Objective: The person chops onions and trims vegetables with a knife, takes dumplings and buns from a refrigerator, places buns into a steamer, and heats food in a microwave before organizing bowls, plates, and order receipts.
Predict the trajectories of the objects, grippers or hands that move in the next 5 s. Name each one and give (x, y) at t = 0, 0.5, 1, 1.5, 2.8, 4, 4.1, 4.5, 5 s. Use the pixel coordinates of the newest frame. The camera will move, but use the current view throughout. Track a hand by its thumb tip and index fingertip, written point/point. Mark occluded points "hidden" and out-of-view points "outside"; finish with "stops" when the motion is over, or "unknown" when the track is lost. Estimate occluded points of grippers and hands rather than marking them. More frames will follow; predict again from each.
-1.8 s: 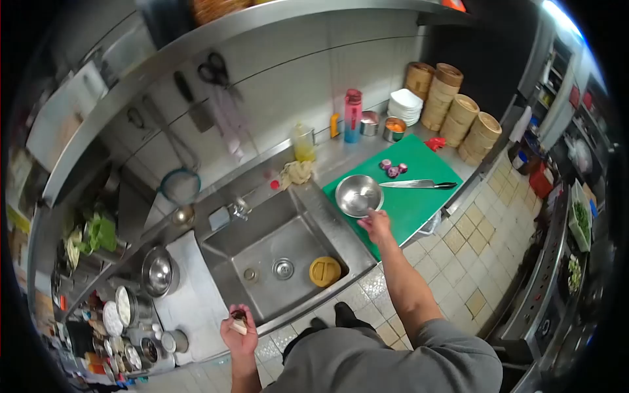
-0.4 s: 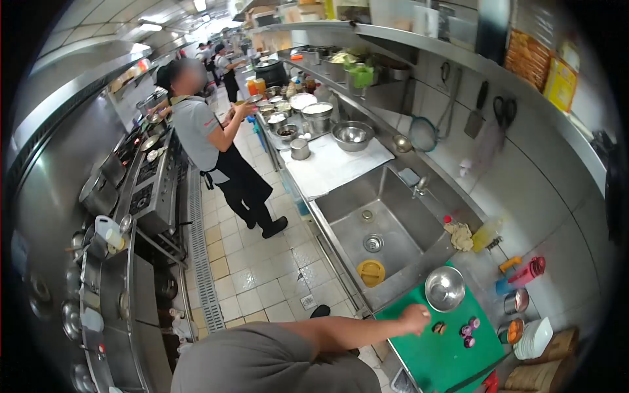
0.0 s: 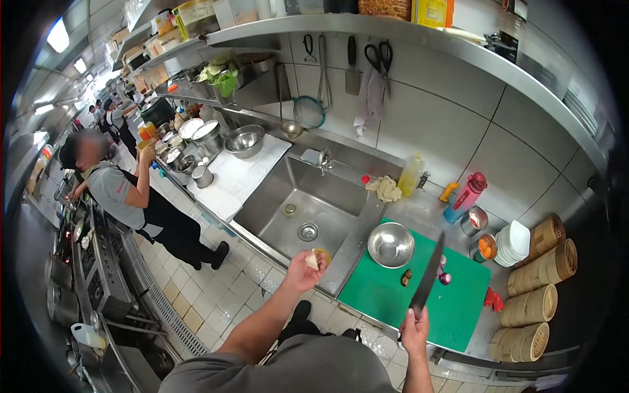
black-handled chef's knife: (425, 287) (344, 260) (337, 259) (353, 285) (388, 275) (419, 301) (432, 315) (426, 360) (412, 335)
white mushroom piece: (313, 260) (330, 232) (328, 231) (338, 244) (380, 239) (388, 251) stops
brown shiitake mushroom: (405, 281) (405, 281) (405, 281) (405, 281) (405, 281) (405, 281) (405, 281) (402, 290) (398, 302)
left hand: (314, 254)/(321, 253) (321, 219)/(329, 220) (312, 215)/(328, 219) (357, 245)/(357, 230) (384, 237)/(389, 236) (384, 249)/(399, 246) (388, 252)/(399, 246) (405, 285)/(409, 279) (399, 304)/(401, 300)
right hand: (410, 311)/(412, 305) (350, 290)/(353, 279) (345, 292)/(349, 284) (357, 305)/(357, 299) (386, 305)/(391, 300) (421, 325)/(426, 313) (429, 344)/(436, 333) (419, 368)/(427, 358) (411, 359)/(413, 359)

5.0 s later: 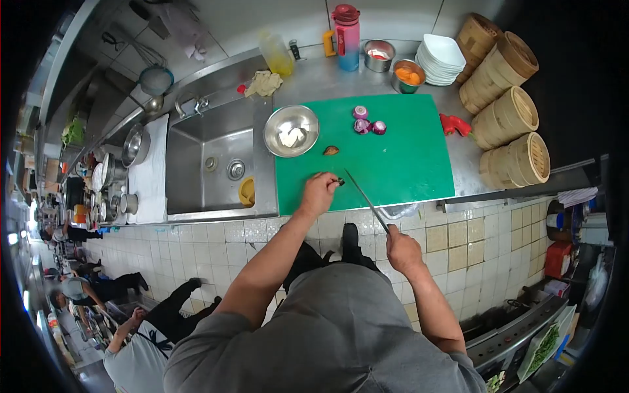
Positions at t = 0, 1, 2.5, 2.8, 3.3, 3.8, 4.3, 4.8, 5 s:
black-handled chef's knife: (374, 209) (363, 210) (380, 200) (368, 195) (352, 177) (426, 196) (376, 205) (367, 201) (370, 204)
brown shiitake mushroom: (339, 182) (342, 181) (364, 170) (350, 163) (297, 136) (289, 148) stops
brown shiitake mushroom: (331, 150) (331, 150) (331, 150) (331, 150) (331, 150) (339, 163) (348, 176) stops
left hand: (336, 184)/(336, 178) (336, 182)/(338, 182) (338, 183)/(339, 177) (306, 152)/(308, 145) (296, 146)/(300, 134) (342, 157)/(340, 151) (341, 180)/(344, 175) (343, 175)/(347, 174) (343, 174)/(346, 174)
right hand: (391, 237)/(394, 235) (385, 241)/(385, 231) (396, 233)/(399, 228) (387, 227)/(389, 221) (385, 201)/(382, 187) (428, 231)/(431, 223) (391, 236)/(393, 232) (388, 234)/(388, 225) (389, 235)/(388, 226)

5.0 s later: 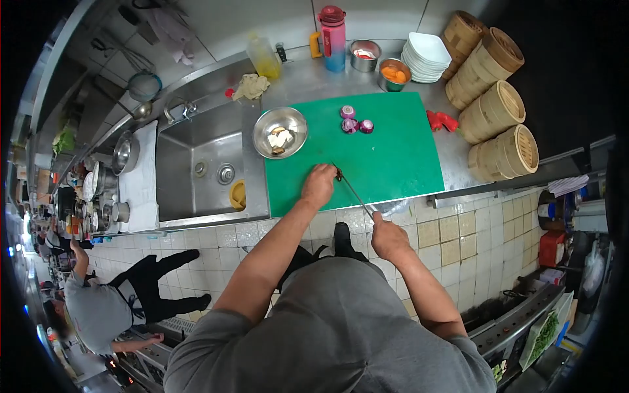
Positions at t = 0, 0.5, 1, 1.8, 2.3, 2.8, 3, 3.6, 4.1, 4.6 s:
small steel bowl: (280, 133) (280, 133) (280, 133) (280, 133) (276, 140) (159, 213) (129, 222) (106, 274) (113, 290) (102, 271)
black-handled chef's knife: (361, 201) (356, 201) (340, 174) (364, 212) (357, 162) (317, 150) stops
left hand: (332, 174)/(335, 173) (332, 175)/(333, 173) (308, 162)/(316, 154) (338, 168)/(338, 163) (263, 158)/(258, 156) (154, 231)/(156, 228) (126, 237)/(127, 235) (111, 286)/(112, 286) (117, 301)/(117, 301) (103, 281)/(103, 279)
right hand: (381, 232)/(380, 223) (375, 232)/(375, 222) (369, 198)/(367, 189) (372, 222)/(372, 229) (374, 197)/(367, 175) (288, 192)/(283, 177) (212, 208)/(210, 201) (95, 203)/(93, 200) (51, 161)/(51, 155) (55, 161)/(57, 155)

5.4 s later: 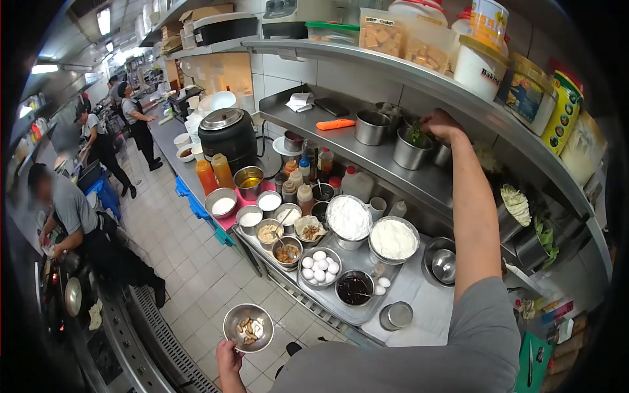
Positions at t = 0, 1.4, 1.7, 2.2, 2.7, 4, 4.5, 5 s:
small steel bowl: (248, 327) outside hidden hidden hidden hidden hidden hidden
handful of green vegetable pieces: (417, 135) outside hidden hidden hidden hidden hidden hidden
left hand: (235, 341)/(236, 337) outside unknown
right hand: (423, 130)/(421, 125) (315, 392)/outside outside outside unknown

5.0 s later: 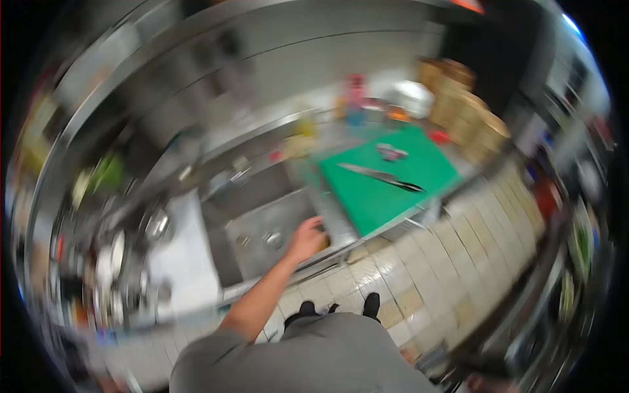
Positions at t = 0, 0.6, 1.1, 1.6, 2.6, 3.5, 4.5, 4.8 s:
empty steel bowl: (158, 224) (156, 228) (159, 230) (278, 212) hidden (362, 201) stops
lower refrigerator door: hidden hidden hidden hidden (538, 149) (563, 155) (555, 121) (551, 123)
left hand: (322, 234)/(321, 217) (153, 234)/(150, 238) (152, 236)/(149, 239) (260, 225)/(256, 221) (533, 105)/(524, 97) (544, 147)/(540, 147) (480, 122)/(478, 123) (491, 126)/(487, 125)
right hand: (403, 345)/(397, 348) (419, 315)/(419, 318) (425, 318)/(419, 323) (404, 336)/(402, 337) (496, 316)/(495, 316) (589, 161)/(584, 156) (580, 146)/(577, 145) (579, 145)/(576, 143)

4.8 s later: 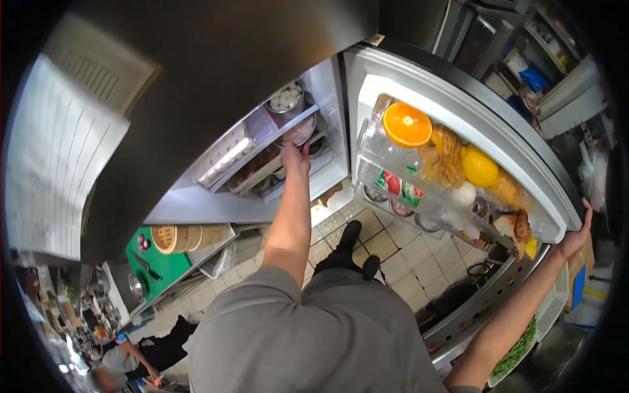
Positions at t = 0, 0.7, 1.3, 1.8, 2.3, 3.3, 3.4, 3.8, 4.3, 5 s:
empty steel bowl: (137, 286) (137, 286) (137, 286) (137, 286) (137, 286) (120, 272) (187, 225) (187, 225) (187, 225) (112, 279)
lower refrigerator door: (452, 162) (470, 162) (461, 159) (392, 270) (237, 337) hidden hidden hidden hidden hidden
round steel container of meat: (298, 131) (263, 157) (263, 157) (263, 157) hidden hidden hidden hidden hidden hidden
clear rectangular food container: hidden hidden (312, 148) (283, 263) (208, 343) (147, 300) (145, 294) (134, 265) stops
left hand: (290, 140)/(289, 135) (297, 149)/(305, 153) (316, 170)/(316, 168) (284, 305)/(285, 297) (216, 359)/(221, 356) (150, 326)/(150, 325) (145, 319)/(146, 318) (136, 323)/(138, 316) (124, 338)/(127, 337) (114, 316)/(115, 318)
right hand: (587, 213)/(583, 198) (587, 214)/(582, 199) (587, 212)/(583, 197) (574, 250)/(578, 237) (375, 392)/(385, 386) (126, 263)/(129, 259) (112, 269)/(114, 264) (122, 281)/(121, 277) (131, 276)/(138, 270) (115, 283)/(116, 280)

